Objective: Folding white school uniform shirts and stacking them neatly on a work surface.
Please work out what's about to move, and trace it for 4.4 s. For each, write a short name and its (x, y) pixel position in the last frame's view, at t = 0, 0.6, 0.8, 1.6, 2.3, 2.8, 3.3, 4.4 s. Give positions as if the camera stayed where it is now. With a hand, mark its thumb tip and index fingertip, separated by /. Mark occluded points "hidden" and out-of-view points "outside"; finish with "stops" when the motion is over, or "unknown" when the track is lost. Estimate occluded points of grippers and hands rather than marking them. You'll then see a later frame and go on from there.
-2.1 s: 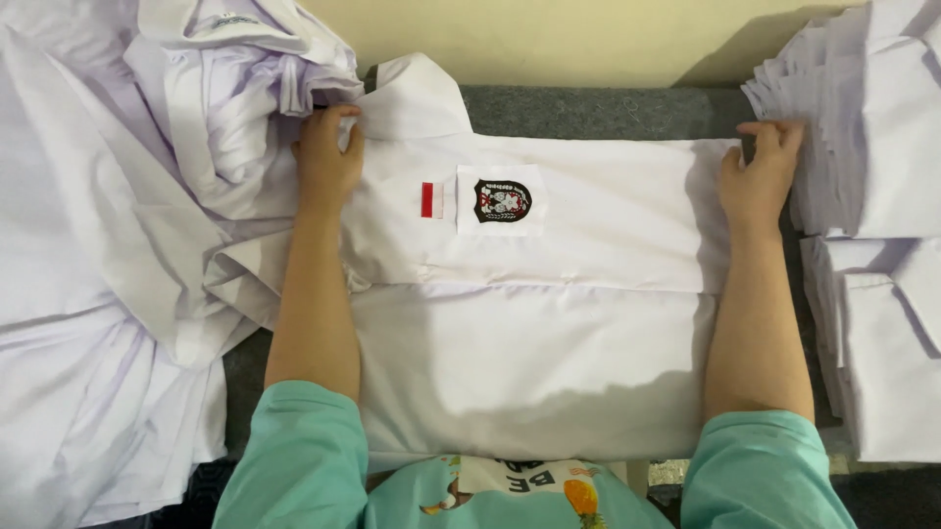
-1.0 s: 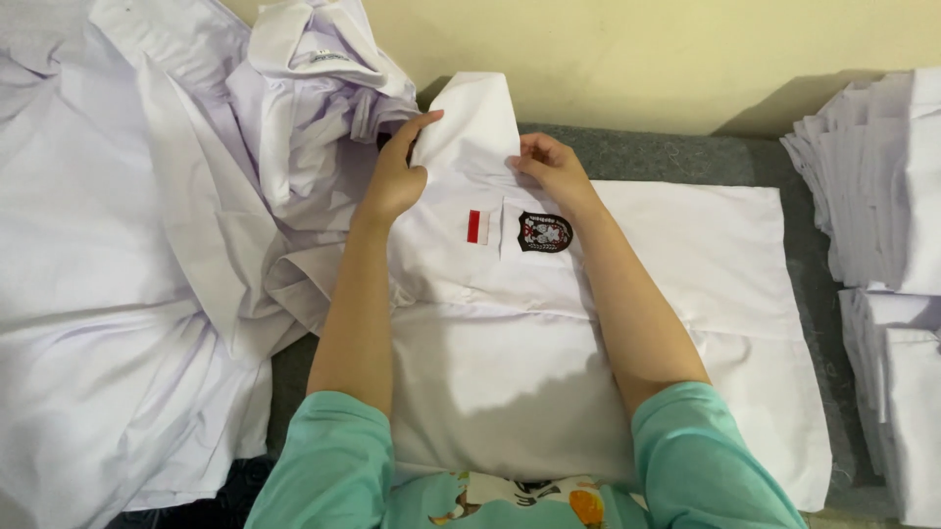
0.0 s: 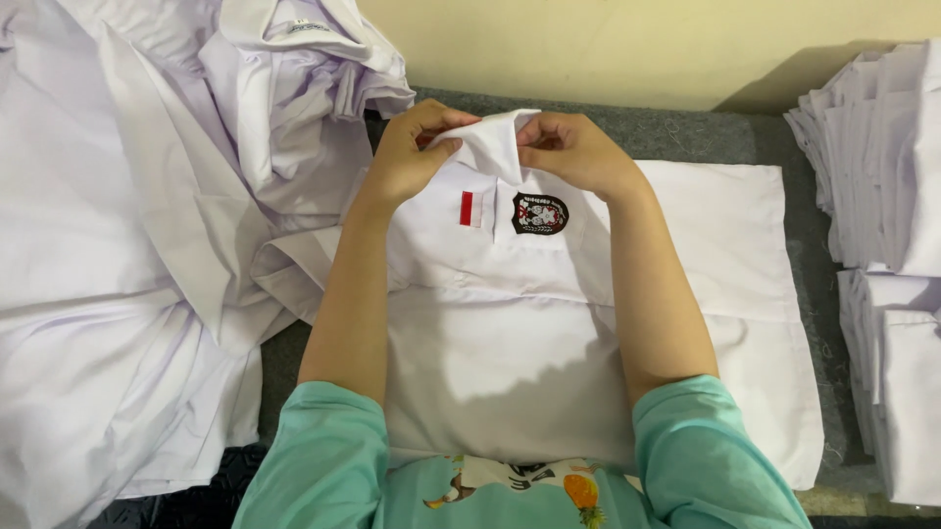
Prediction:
left hand: (454, 145)/(476, 125) (444, 129)/(450, 112) (439, 133)/(452, 121) (416, 106)/(421, 105) (449, 131)/(449, 108) (474, 173)/(442, 140) (473, 158)/(442, 129) (497, 176)/(455, 129)
right hand: (523, 151)/(524, 153) (561, 123)/(562, 110) (540, 126)/(543, 119) (535, 143)/(534, 101) (569, 99)/(559, 88) (547, 124)/(541, 122) (542, 127)/(540, 119) (584, 90)/(583, 100)

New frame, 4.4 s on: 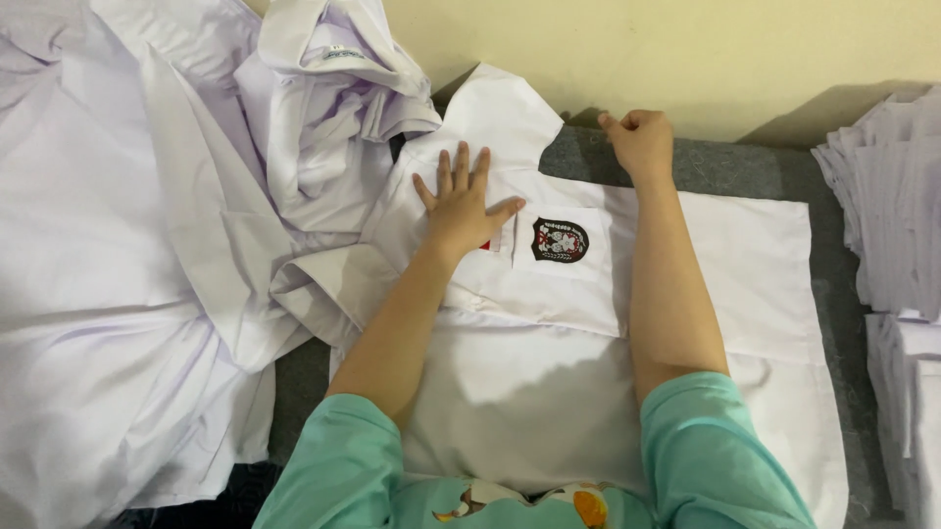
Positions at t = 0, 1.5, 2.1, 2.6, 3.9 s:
left hand: (522, 201)/(482, 153) (510, 191)/(461, 140) (513, 196)/(458, 138) (504, 187)/(456, 143) (422, 142)/(395, 140)
right hand: (611, 118)/(610, 127) (507, 102)/(522, 104) (505, 90)/(505, 60) (523, 102)/(480, 77) (793, 205)/(812, 203)

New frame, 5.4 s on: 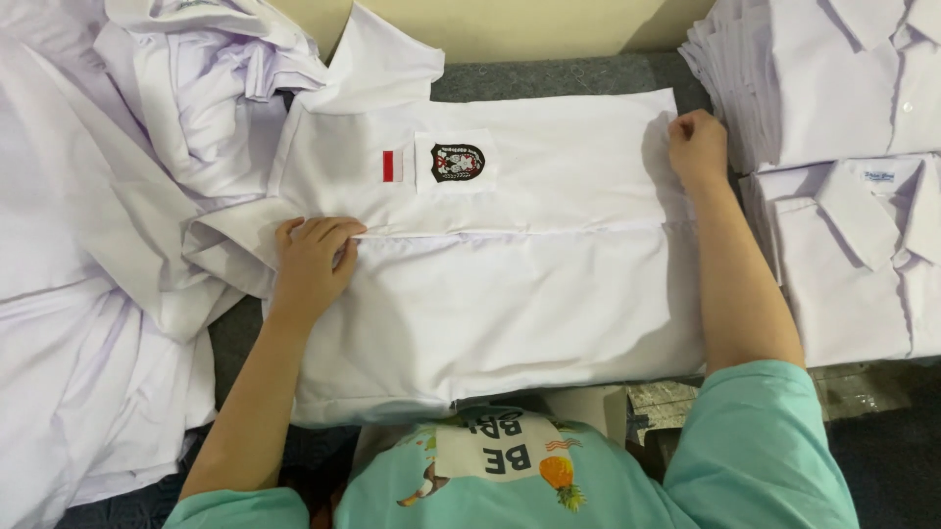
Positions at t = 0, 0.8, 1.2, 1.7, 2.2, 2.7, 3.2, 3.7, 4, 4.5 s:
left hand: (352, 243)/(364, 236) (355, 245)/(363, 238) (351, 247)/(361, 241) (351, 247)/(364, 243) (364, 166)/(348, 151) (302, 106)/(289, 105) (297, 114)/(270, 115) (298, 172)/(273, 181) (300, 172)/(277, 180) (348, 260)/(354, 237)
right hand: (675, 129)/(677, 129) (651, 198)/(654, 194) (713, 153)/(715, 155) (660, 102)/(670, 105) (656, 89)/(670, 98) (659, 88)/(661, 88) (668, 102)/(675, 102) (683, 186)/(700, 208) (691, 181)/(709, 196) (715, 205)/(715, 211)

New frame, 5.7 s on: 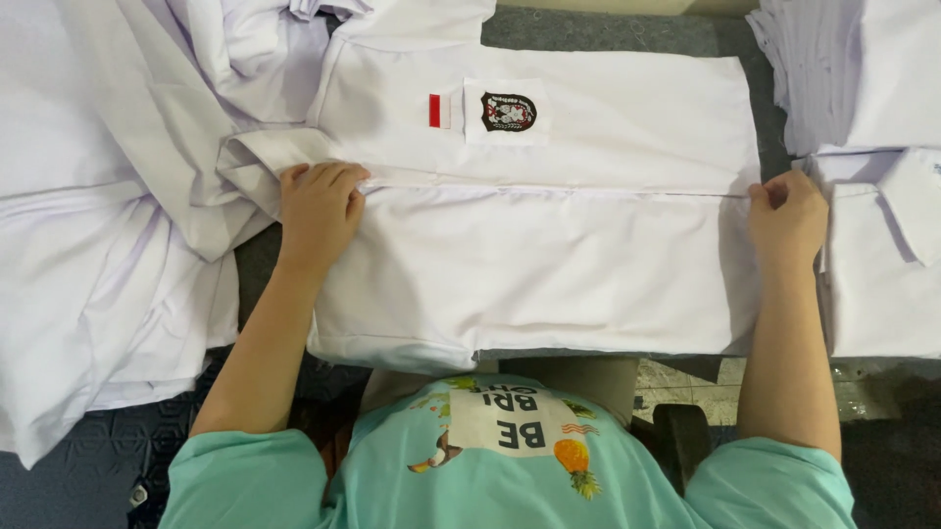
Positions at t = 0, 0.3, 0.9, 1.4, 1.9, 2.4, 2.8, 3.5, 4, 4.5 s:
left hand: (350, 188)/(367, 176) (352, 195)/(367, 181) (382, 188)/(391, 163) (491, 217)/(504, 183) (436, 222)/(425, 176) (387, 222)/(366, 185) (376, 228)/(358, 191) (453, 273)/(440, 227) (376, 247)/(343, 206) (411, 273)/(372, 231)
right hand: (759, 190)/(766, 196) (770, 189)/(775, 194) (734, 193)/(755, 172) (569, 215)/(569, 175) (720, 205)/(752, 188) (625, 197)/(637, 187) (673, 208)/(680, 207) (559, 263)/(565, 220) (708, 236)/(733, 208) (598, 285)/(637, 235)

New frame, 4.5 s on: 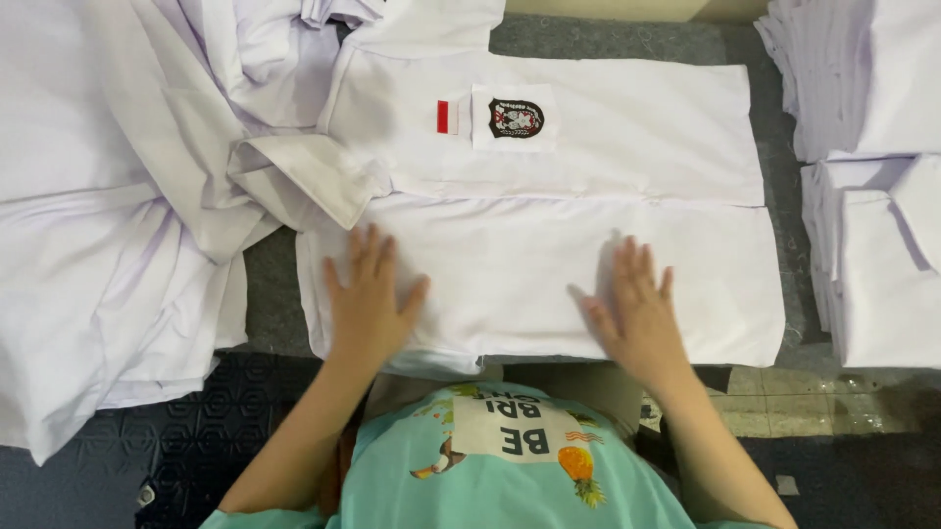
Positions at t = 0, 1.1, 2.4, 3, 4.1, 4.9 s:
left hand: (418, 279)/(380, 238) (303, 269)/(299, 263) (340, 224)/(349, 173) (366, 171)/(373, 159) (379, 180)/(382, 168) (378, 189)/(388, 167)
right hand: (604, 292)/(642, 243) (758, 299)/(783, 308) (699, 266)/(706, 263) (408, 218)/(405, 207) (394, 191)/(392, 189) (391, 200)/(398, 185)

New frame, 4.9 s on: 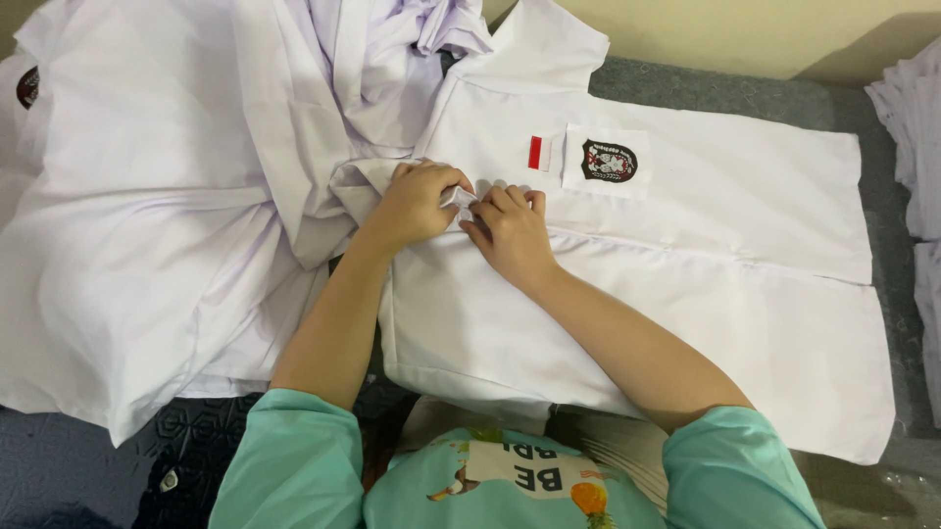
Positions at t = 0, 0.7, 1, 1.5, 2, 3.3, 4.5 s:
left hand: (453, 214)/(466, 194) (459, 200)/(459, 189) (460, 200)/(459, 195) (464, 205)/(464, 198) (464, 207)/(466, 194) (463, 216)/(465, 209) (475, 211)/(465, 200)
right hand: (465, 226)/(474, 212) (464, 213)/(472, 213) (466, 210)/(472, 210) (472, 211)/(479, 212) (471, 211)/(481, 212) (476, 212)/(483, 211) (476, 205)/(483, 204)

